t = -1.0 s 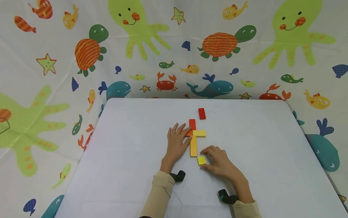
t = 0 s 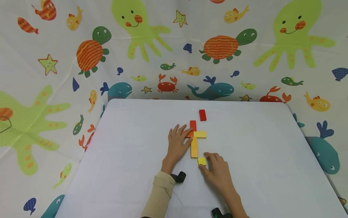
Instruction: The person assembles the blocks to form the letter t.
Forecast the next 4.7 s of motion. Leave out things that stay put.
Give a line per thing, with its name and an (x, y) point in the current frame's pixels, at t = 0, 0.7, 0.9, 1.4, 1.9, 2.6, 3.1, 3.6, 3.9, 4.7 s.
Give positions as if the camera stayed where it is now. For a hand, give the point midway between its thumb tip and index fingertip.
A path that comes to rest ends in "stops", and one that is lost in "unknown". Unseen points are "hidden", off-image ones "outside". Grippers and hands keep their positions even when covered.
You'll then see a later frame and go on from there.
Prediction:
small yellow cube: (202, 162) (202, 162) (202, 161) (202, 161) (201, 159) (197, 151) (196, 150) stops
cross of red, yellow and orange blocks: (195, 137) (195, 137) (195, 137) (194, 136) (193, 132) (190, 127) stops
left hand: (189, 134) (191, 134) (191, 134) (190, 133) (188, 129) (185, 125) stops
right hand: (200, 161) (198, 163) (197, 163) (197, 163) (196, 161) (194, 152) (194, 152) stops

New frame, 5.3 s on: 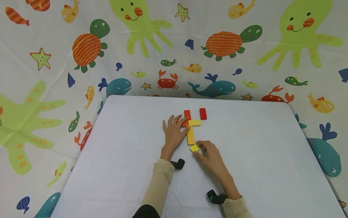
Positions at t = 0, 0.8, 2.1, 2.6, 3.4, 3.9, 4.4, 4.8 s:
red rectangular block: (203, 114) (203, 114) (203, 112) (205, 113) (208, 119) (208, 125) (208, 135) (207, 142)
right hand: (192, 149) (202, 121) (199, 112) (201, 113) (203, 119) (203, 125) (203, 135) (202, 143)

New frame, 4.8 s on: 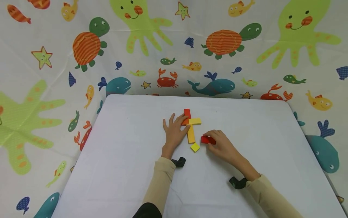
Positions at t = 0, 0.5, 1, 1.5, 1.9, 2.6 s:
red rectangular block: (208, 140) (207, 144) (207, 148) (207, 151) stops
right hand: (203, 141) (202, 145) (203, 149) (203, 152) (203, 152) (205, 150)

